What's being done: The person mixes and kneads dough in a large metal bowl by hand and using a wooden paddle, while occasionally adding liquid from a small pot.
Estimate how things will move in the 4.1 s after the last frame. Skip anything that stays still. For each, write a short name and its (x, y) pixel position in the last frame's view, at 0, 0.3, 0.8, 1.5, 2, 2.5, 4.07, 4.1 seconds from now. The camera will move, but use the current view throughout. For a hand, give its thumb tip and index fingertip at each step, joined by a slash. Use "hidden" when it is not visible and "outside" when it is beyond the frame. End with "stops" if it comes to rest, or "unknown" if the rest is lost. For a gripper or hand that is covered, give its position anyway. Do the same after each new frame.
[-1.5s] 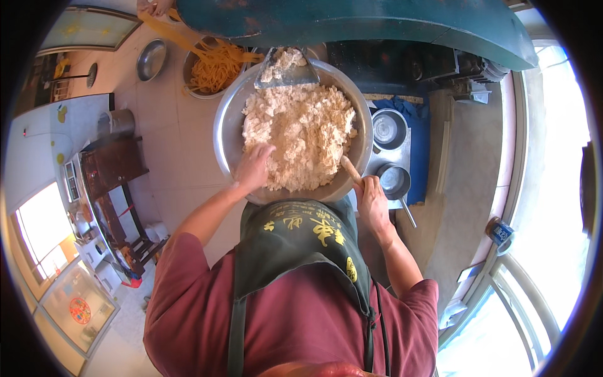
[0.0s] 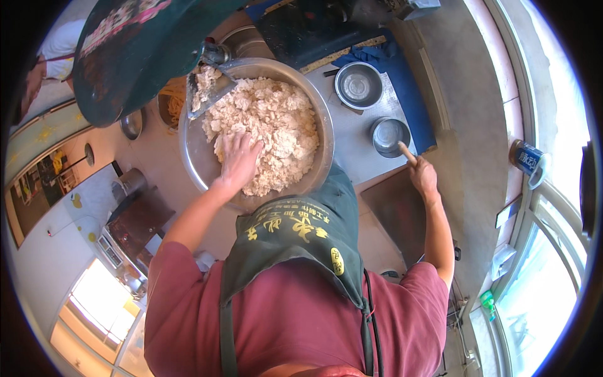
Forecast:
wooden paddle stick: (407, 153) (415, 148) (401, 166) (353, 153) (322, 127) (322, 132) (349, 168) (351, 166)
small long-handled metal pot: (390, 137) (391, 137) (387, 140) (312, 108) (281, 87) (284, 97) (306, 130) (308, 128)
crumbly dough: (264, 134) (266, 133) (265, 134) (230, 166) stops
left hand: (253, 160)/(262, 137) (276, 145)/(293, 133) (252, 161)/(261, 140) (254, 164)/(264, 156) (276, 92)/(277, 92) (273, 102)/(282, 99) (318, 138)/(321, 133) (315, 139)/(319, 134)
right hand: (410, 163)/(415, 163) (419, 156)/(425, 151) (394, 176)/(396, 184) (338, 176)/(345, 185) (311, 150)/(317, 162) (314, 156)/(323, 166) (340, 189)/(348, 192) (340, 187)/(348, 191)

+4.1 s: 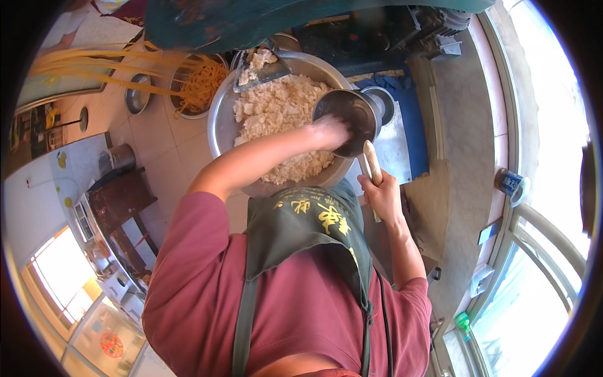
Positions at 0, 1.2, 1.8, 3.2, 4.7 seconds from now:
wooden paddle stick: (373, 162) (406, 175) (414, 179) (266, 53) (269, 66)
small long-handled metal pot: (346, 123) (406, 150) (400, 150) stops
crumbly dough: (281, 123) (304, 117) (295, 124) (250, 135) (268, 132)
left hand: (341, 137)/(344, 134) (285, 143)/(279, 126) (287, 99)/(279, 100) (274, 129)/(275, 111) (265, 157)/(273, 137)
right hand: (362, 178)/(366, 183) (395, 174)/(392, 174) (403, 182)/(403, 179) (269, 57)/(283, 56) (276, 68)/(288, 68)

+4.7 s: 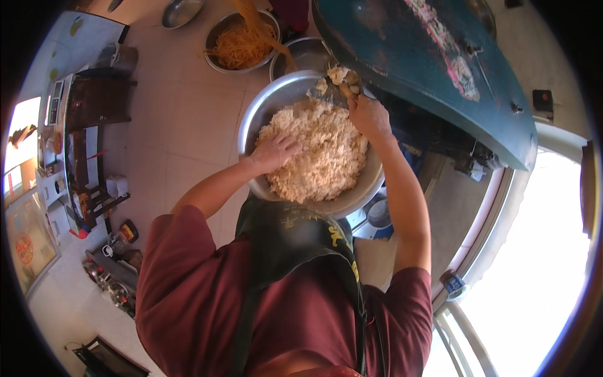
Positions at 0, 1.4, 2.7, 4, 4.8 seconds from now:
wooden paddle stick: (347, 93) (358, 80) (355, 86) (364, 148) (363, 166)
left hand: (280, 161)/(299, 149) (304, 152)/(318, 134) (341, 101)/(342, 80) (282, 162)/(306, 156) (315, 116)/(297, 114)
right hand: (353, 101)/(360, 107) (361, 89)/(371, 93) (357, 90)/(359, 85) (368, 162)/(373, 157) (362, 179)/(368, 178)

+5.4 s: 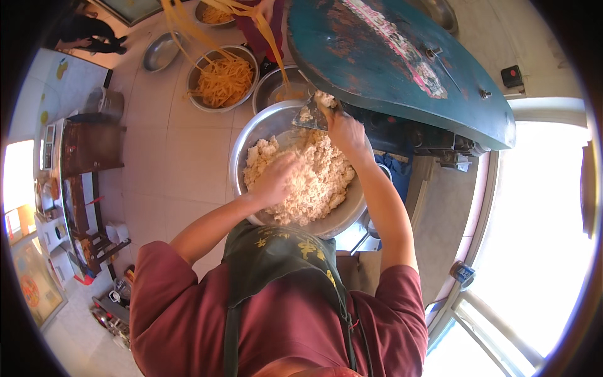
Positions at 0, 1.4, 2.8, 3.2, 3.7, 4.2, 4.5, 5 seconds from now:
wooden paddle stick: (326, 112) (330, 101) (319, 119) (316, 130) (327, 102) (337, 104) (330, 105) (337, 109)
left hand: (288, 185)/(296, 162) (288, 155)/(289, 134) (284, 169)/(295, 154) (288, 173)/(296, 151) (296, 173)/(294, 157) (293, 172)/(296, 157) (294, 177)/(300, 155) (314, 142)/(315, 118)
right hand: (330, 115)/(338, 120) (332, 103)/(342, 108) (324, 127)/(333, 129) (321, 129)/(325, 119) (327, 108)/(335, 109) (337, 107)/(347, 113) (332, 113)/(335, 106) (337, 113)/(349, 124)

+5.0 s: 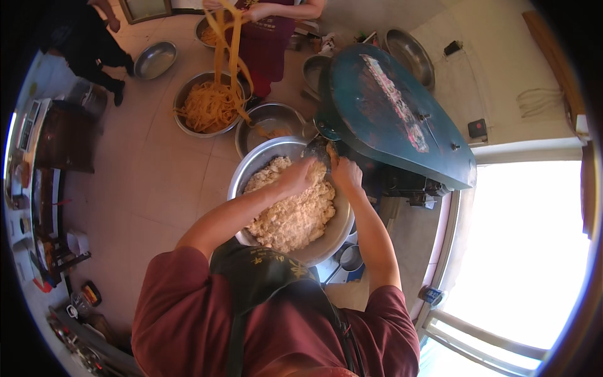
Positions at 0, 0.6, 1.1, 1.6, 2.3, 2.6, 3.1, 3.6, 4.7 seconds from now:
wooden paddle stick: (332, 153) (329, 150) (336, 159) (339, 182) (329, 171) (322, 145) (319, 169) (323, 147) (316, 150)
left hand: (310, 180)/(315, 158) (292, 195)/(299, 184) (328, 200)/(326, 193) (283, 219)/(291, 213) (307, 185)/(291, 181) (293, 212)/(293, 201) (272, 205)/(276, 187) (276, 204)/(287, 190) (310, 200)/(296, 181)
right hand: (333, 157)/(340, 167) (333, 155)/(333, 159) (339, 167)/(342, 170) (347, 196)/(351, 199) (335, 182)/(339, 186) (324, 156)/(330, 155) (325, 172)/(331, 172) (325, 153)/(332, 150) (315, 159)/(323, 161)

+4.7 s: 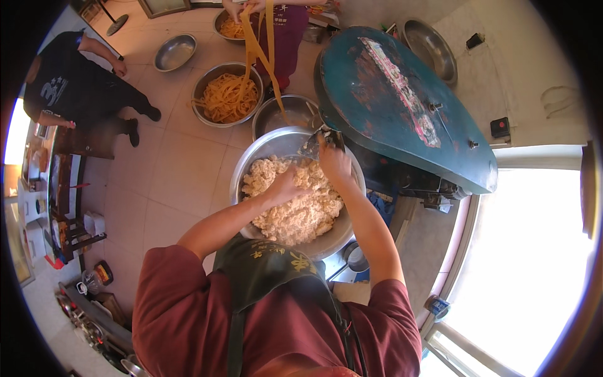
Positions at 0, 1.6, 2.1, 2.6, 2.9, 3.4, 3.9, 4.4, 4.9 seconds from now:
wooden paddle stick: (321, 140) (342, 166) (349, 193) (346, 197) (346, 198) (342, 196) (341, 194) (341, 195) (324, 153)
left hand: (312, 192)/(300, 172) (281, 159)/(275, 159) (297, 220)/(316, 202) (326, 209)/(330, 206) (295, 206)/(297, 202) (321, 182)/(322, 170) (287, 204)/(296, 180) (299, 189)/(299, 168) (290, 194)/(298, 184)
right hand: (320, 150)/(329, 152) (349, 178)/(353, 182) (356, 208)/(360, 206) (349, 213)/(353, 210) (347, 213)/(352, 210) (342, 209)/(349, 205) (342, 209)/(349, 204) (343, 208)/(348, 203) (329, 161)/(335, 164)

